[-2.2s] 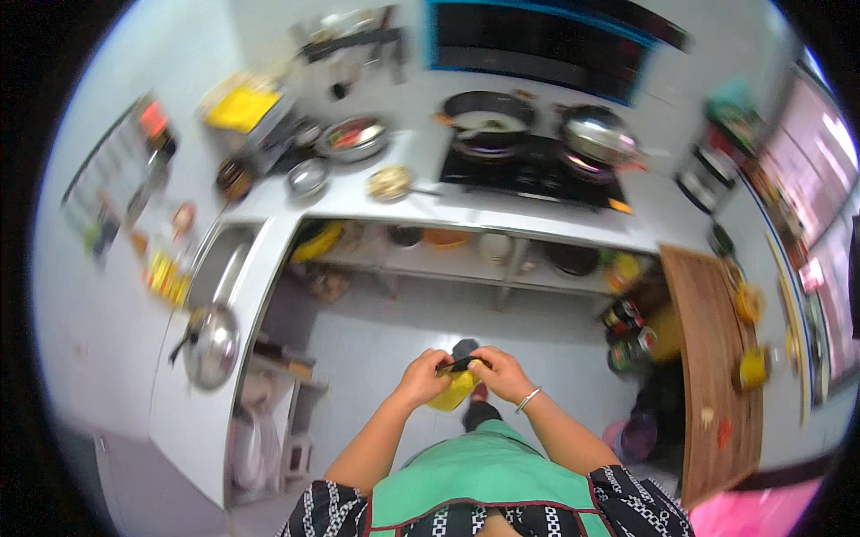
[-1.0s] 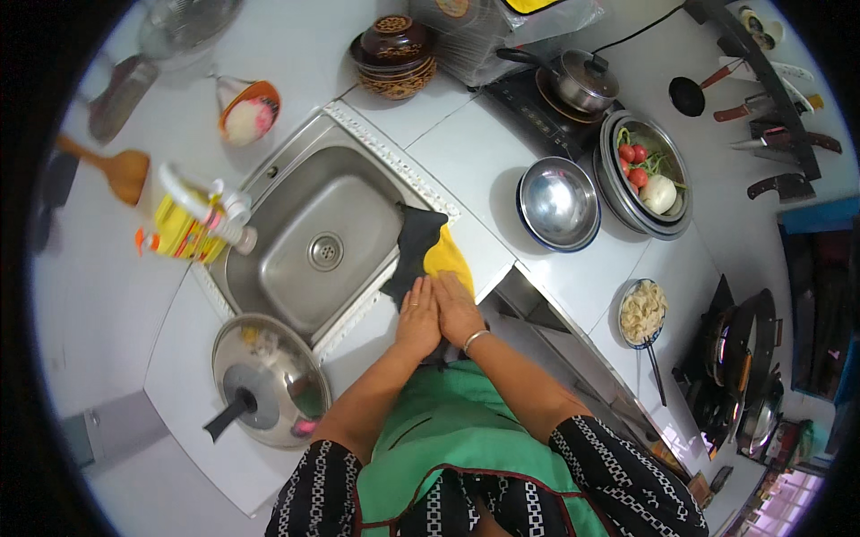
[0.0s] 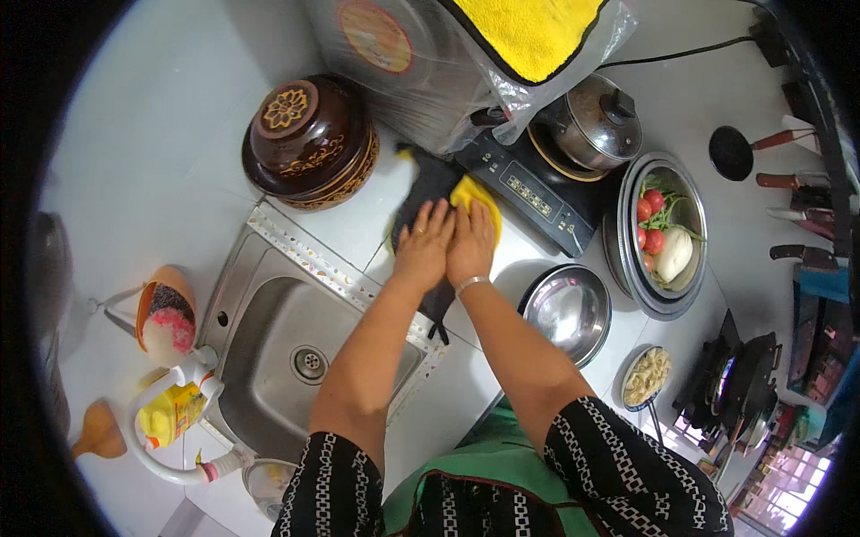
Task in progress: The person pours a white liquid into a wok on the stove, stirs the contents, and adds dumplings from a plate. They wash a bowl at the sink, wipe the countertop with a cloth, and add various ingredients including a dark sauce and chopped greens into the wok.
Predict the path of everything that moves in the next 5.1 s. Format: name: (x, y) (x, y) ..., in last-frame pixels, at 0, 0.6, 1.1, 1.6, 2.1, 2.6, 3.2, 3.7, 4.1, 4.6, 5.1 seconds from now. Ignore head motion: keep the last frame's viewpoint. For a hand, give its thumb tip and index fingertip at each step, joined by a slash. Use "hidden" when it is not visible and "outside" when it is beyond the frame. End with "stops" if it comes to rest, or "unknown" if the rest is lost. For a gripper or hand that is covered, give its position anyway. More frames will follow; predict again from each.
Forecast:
black and yellow cloth: (443, 215) (467, 317) (455, 289) (591, 337) (469, 372) (610, 330) (616, 341) stops
empty steel bowl stack with blue rim: (566, 314) (566, 314) (564, 311) (546, 312) (513, 356) (550, 330) (582, 330) stops
long metal ladle: (734, 440) (734, 440) (734, 440) (734, 440) (734, 440) (734, 440) (734, 440) (734, 440) (734, 440) (734, 440) (738, 460)
left hand: (444, 243)/(450, 213) (475, 359)/(474, 340) (512, 330)/(503, 318) (488, 343)/(484, 329) (451, 379)/(450, 365) (496, 352)/(492, 341) (573, 405)/(567, 396) (629, 479)/(628, 473) (675, 487)/(674, 481) (706, 465)/(705, 463) (709, 458)/(707, 455)
right hand: (455, 228)/(461, 205) (471, 357)/(477, 329) (468, 333)/(475, 298) (593, 340)/(610, 326) (447, 388)/(442, 379) (620, 341)/(625, 330) (603, 425)/(606, 413) (627, 480)/(641, 467) (679, 490)/(690, 484) (712, 464)/(729, 460) (725, 475)/(734, 474)

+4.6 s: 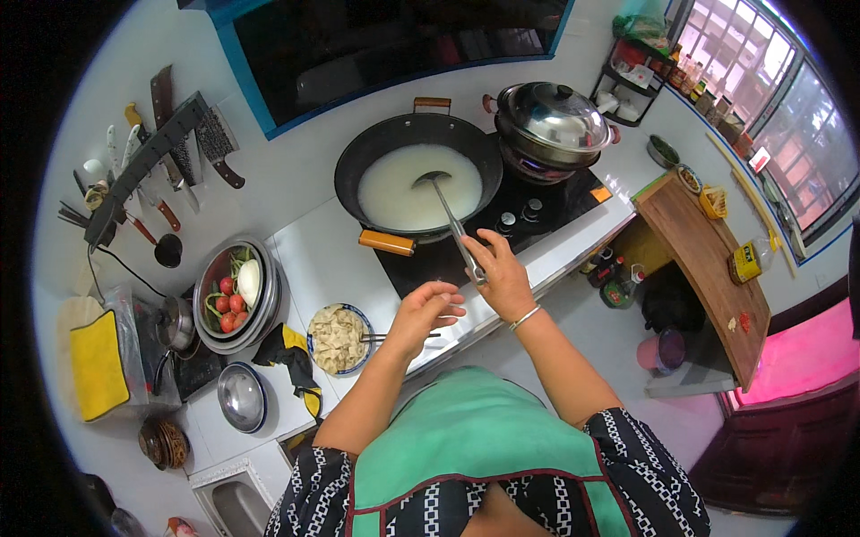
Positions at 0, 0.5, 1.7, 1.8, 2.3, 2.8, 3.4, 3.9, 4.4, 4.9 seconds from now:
long metal ladle: (453, 223) (463, 225) (413, 250) (418, 252) (418, 248) (419, 247) (422, 251) (422, 245) (429, 239) (429, 239)
left hand: (446, 295)/(453, 290) (438, 288)/(446, 283) (400, 294)/(408, 287) (408, 294)/(415, 287) (413, 289)/(421, 283) (390, 240)/(398, 246) (391, 245)/(399, 254) (400, 275)/(424, 283) (506, 278)/(518, 283) (564, 270)/(572, 268)
right hand: (473, 270)/(468, 240) (470, 261)/(471, 242) (405, 298)/(403, 281) (415, 302)/(412, 287) (423, 307)/(415, 288) (421, 304)/(414, 288) (422, 311)/(415, 294) (433, 324)/(421, 297) (532, 303)/(533, 286) (588, 286)/(587, 272)

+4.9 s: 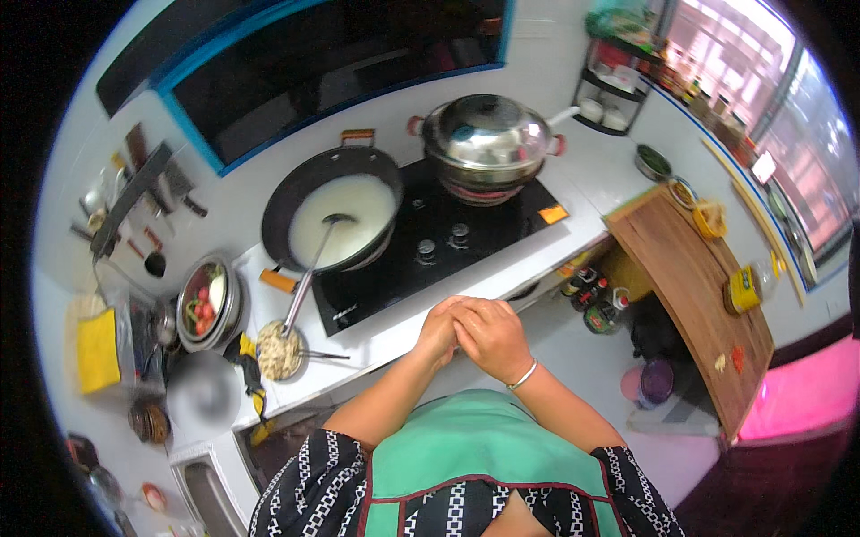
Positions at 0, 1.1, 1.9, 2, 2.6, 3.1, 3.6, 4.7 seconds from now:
long metal ladle: (309, 273) (313, 263) (331, 250) (331, 253) (335, 223) (302, 244) (338, 257) (311, 270)
left hand: (461, 304)/(471, 302) (333, 295)/(347, 294) (349, 287)/(362, 285) (350, 288)/(361, 285) (339, 291)/(346, 287) (330, 291)/(341, 287) (351, 307)/(360, 305) (340, 310)/(351, 311)
right hand: (459, 326)/(455, 311) (291, 327)/(290, 320) (312, 297)/(314, 288) (315, 310)/(313, 302) (320, 276)/(320, 275) (293, 296)/(297, 297) (330, 316)/(328, 314) (311, 348)/(296, 325)

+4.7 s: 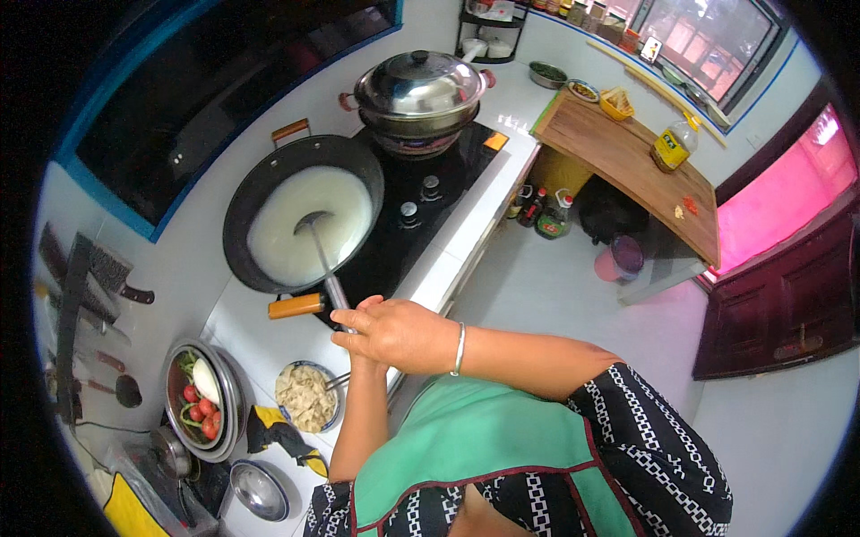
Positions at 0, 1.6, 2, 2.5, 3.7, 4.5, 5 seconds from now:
black and yellow cloth: (278, 432) (243, 439) (250, 438) (457, 328) (506, 127) (569, 167) (570, 145)
long metal ladle: (327, 271) (291, 294) stops
left hand: (366, 306)/(377, 300) (292, 450)/(281, 453) (304, 453)/(293, 452) (443, 321)/(446, 322) (513, 144)/(506, 127) (575, 174)/(582, 166) (538, 112)/(537, 110)
right hand: (379, 351)/(350, 334) (344, 448)/(335, 452) (359, 448)/(352, 451) (445, 312)/(441, 309) (504, 137)/(504, 125) (584, 177)/(585, 170) (570, 115)/(567, 107)

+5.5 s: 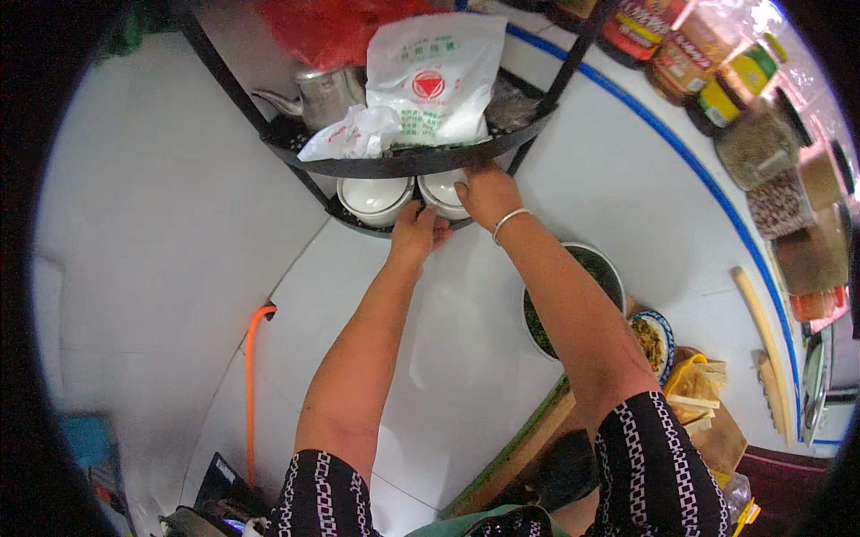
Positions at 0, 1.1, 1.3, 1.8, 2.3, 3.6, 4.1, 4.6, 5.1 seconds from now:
white ceramic jar of dark sauce: (447, 199) (468, 209) (468, 344) outside hidden (467, 432) (493, 430) stops
white ceramic lid: (449, 183) (452, 371) (467, 359) stops
white ceramic salt jar: (375, 201) (375, 201) (375, 201) (375, 201) (375, 201) (375, 201) (389, 191) (379, 191) (381, 222)
white ceramic lid: (374, 189) (374, 189) (374, 189) (374, 189) (374, 189) (374, 189) (383, 180) (404, 187) (462, 282)
left hand: (429, 206)/(430, 206) (431, 233)/(435, 225) (428, 355)/(433, 337) outside outside (448, 430)/(446, 413) (367, 203)/(369, 200) (367, 194)/(373, 194) (357, 255)/(360, 245)
right hand: (461, 180)/(465, 169) (461, 372)/(458, 358) (529, 381)/(533, 358) outside outside (499, 410)/(492, 400) (416, 187)/(419, 172) (416, 176)/(415, 163) (464, 286)/(459, 273)

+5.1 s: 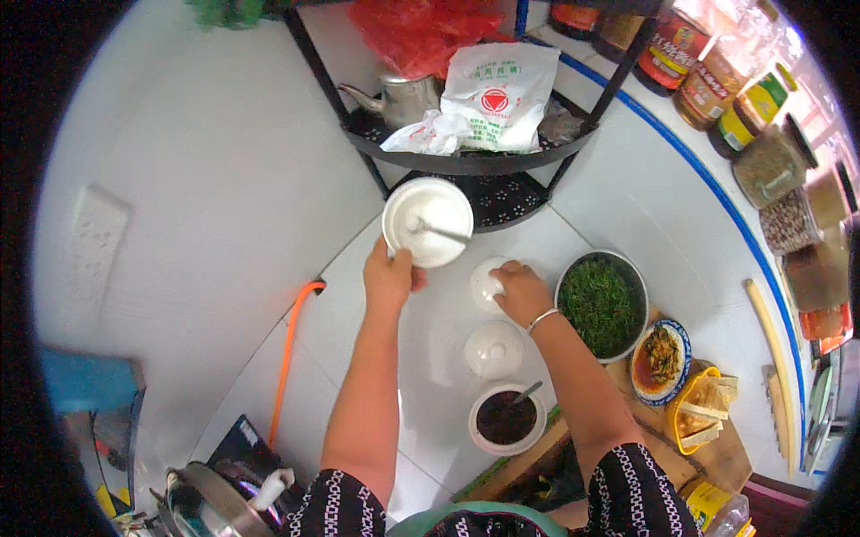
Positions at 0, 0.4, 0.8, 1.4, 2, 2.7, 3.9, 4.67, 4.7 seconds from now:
white ceramic salt jar: (427, 222) (467, 421) outside outside hidden hidden hidden hidden hidden
white ceramic lid: (496, 283) (507, 328) stops
small metal salt spoon: (441, 231) (479, 429) outside hidden hidden outside hidden hidden hidden
left hand: (402, 251)/(404, 242) (428, 450)/(417, 411) outside outside unknown
right hand: (497, 288)/(494, 275) (521, 433)/(510, 388) outside unknown

